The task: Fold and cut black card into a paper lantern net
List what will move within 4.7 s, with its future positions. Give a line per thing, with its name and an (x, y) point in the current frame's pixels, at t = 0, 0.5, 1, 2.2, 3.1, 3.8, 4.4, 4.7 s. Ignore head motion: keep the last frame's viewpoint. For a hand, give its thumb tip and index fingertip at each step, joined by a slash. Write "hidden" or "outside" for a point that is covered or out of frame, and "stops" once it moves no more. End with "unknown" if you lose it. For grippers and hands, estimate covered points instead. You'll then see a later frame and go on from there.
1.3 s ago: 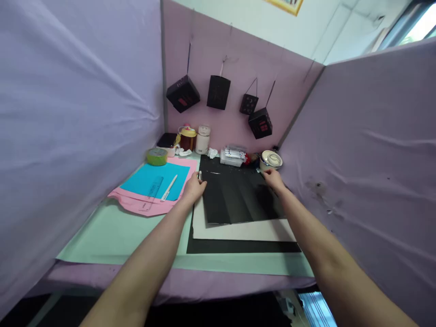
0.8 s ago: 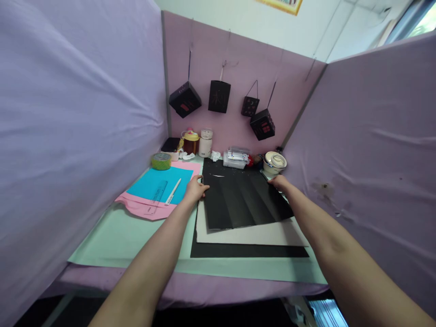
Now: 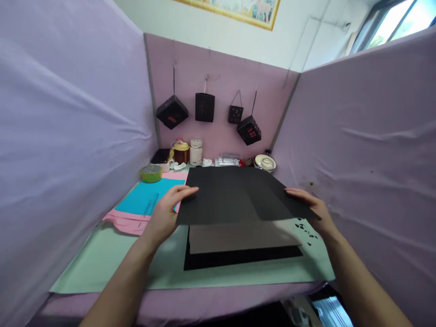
creased black card sheet: (238, 196) (238, 226) (237, 218) (236, 197) (230, 185) (233, 179) (232, 192) (230, 198)
left hand: (194, 204)/(197, 190) (179, 240)/(200, 228) (184, 238)/(198, 228) (194, 192)/(190, 200) unknown
right hand: (290, 202)/(286, 193) (287, 237)/(274, 228) (284, 231)/(275, 228) (278, 198)/(278, 207) (265, 201)/(273, 171) (266, 199)/(272, 174) (265, 209)/(266, 189) (266, 208)/(268, 190)

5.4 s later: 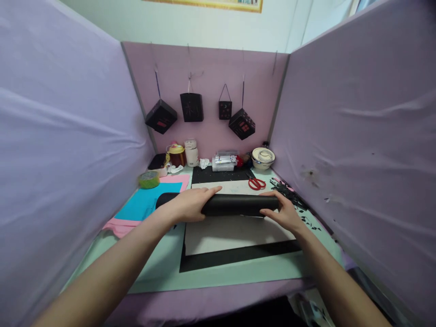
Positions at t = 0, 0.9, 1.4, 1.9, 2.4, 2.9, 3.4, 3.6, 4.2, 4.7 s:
creased black card sheet: (219, 205) (218, 209) (213, 205) (211, 210) (208, 213) stops
left hand: (205, 216)/(221, 188) (216, 222)/(213, 205) (246, 225)/(240, 196) (246, 223)/(236, 209) (246, 224)/(240, 206) (251, 223)/(239, 210) (251, 222)/(237, 210) stops
right hand: (261, 210)/(262, 197) (259, 214)/(262, 201) (258, 219)/(261, 203) (265, 218)/(264, 201) (265, 217)/(263, 205) (270, 218)/(266, 200) (270, 214)/(267, 205) (269, 213)/(267, 205) (268, 212)/(268, 210) (269, 211)/(268, 211)

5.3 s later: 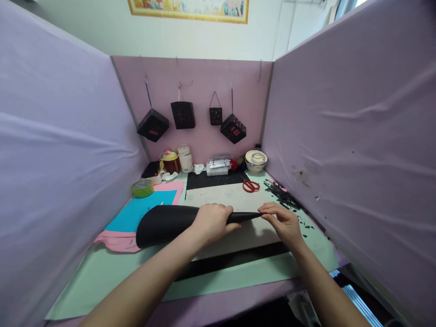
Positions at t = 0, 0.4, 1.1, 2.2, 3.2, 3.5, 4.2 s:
creased black card sheet: (198, 221) (196, 220) (191, 228) (196, 217) (201, 215) (199, 216) (189, 223)
left hand: (240, 226)/(228, 218) (238, 226)/(227, 216) (219, 242)/(218, 223) (234, 237)/(239, 231) (218, 221)/(215, 207) (219, 225)/(215, 209) (219, 227)/(212, 215)
right hand: (263, 215)/(262, 215) (262, 218)/(261, 213) (251, 232)/(247, 229) (251, 234)/(244, 227) (252, 218)/(252, 210) (249, 215)/(250, 198) (254, 212)/(248, 211)

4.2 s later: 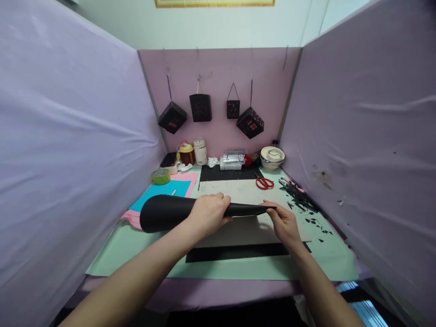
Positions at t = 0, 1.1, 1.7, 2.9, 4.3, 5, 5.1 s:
creased black card sheet: (202, 211) (229, 199) (236, 187) (239, 228) (233, 218) stops
left hand: (230, 219)/(224, 206) (203, 210)/(182, 177) (197, 195)/(183, 175) (197, 229)/(188, 189) (198, 222)/(200, 211) (198, 218)/(198, 206) (197, 218)/(198, 207)
right hand: (266, 208)/(260, 206) (288, 212)/(286, 206) (249, 200)/(247, 163) (252, 223)/(230, 197) (246, 218)/(243, 212) (211, 215)/(210, 201) (210, 214)/(210, 203)

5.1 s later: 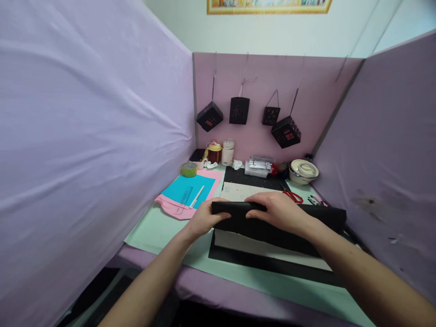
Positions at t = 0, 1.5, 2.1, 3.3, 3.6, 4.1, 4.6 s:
creased black card sheet: (271, 227) (279, 241) (283, 247) (282, 245) (279, 248) (271, 241) (284, 204)
left hand: (231, 216)/(231, 205) (231, 212)/(235, 208) (240, 227)/(239, 232) (237, 230)/(238, 217) (234, 215)/(232, 200) (230, 215)/(234, 211) (228, 217)/(236, 211)
right hand: (246, 215)/(245, 204) (249, 215)/(249, 213) (257, 209)/(255, 202) (241, 204)/(247, 209) (237, 207)/(241, 211) (244, 222)/(238, 193) (257, 214)/(259, 206)

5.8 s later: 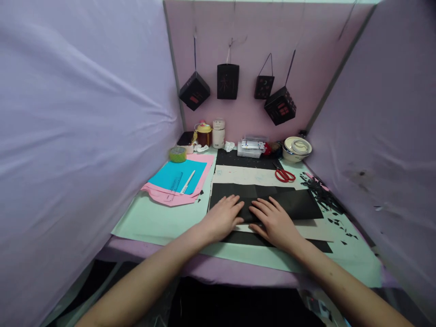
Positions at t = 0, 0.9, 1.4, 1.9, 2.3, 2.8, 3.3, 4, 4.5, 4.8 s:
creased black card sheet: (262, 203) (261, 205) (261, 205) (260, 205) (261, 205) (256, 205) (257, 206) (259, 204) (259, 195) (261, 193)
right hand: (252, 223)/(249, 209) (262, 226)/(263, 206) (264, 231)/(263, 206) unknown

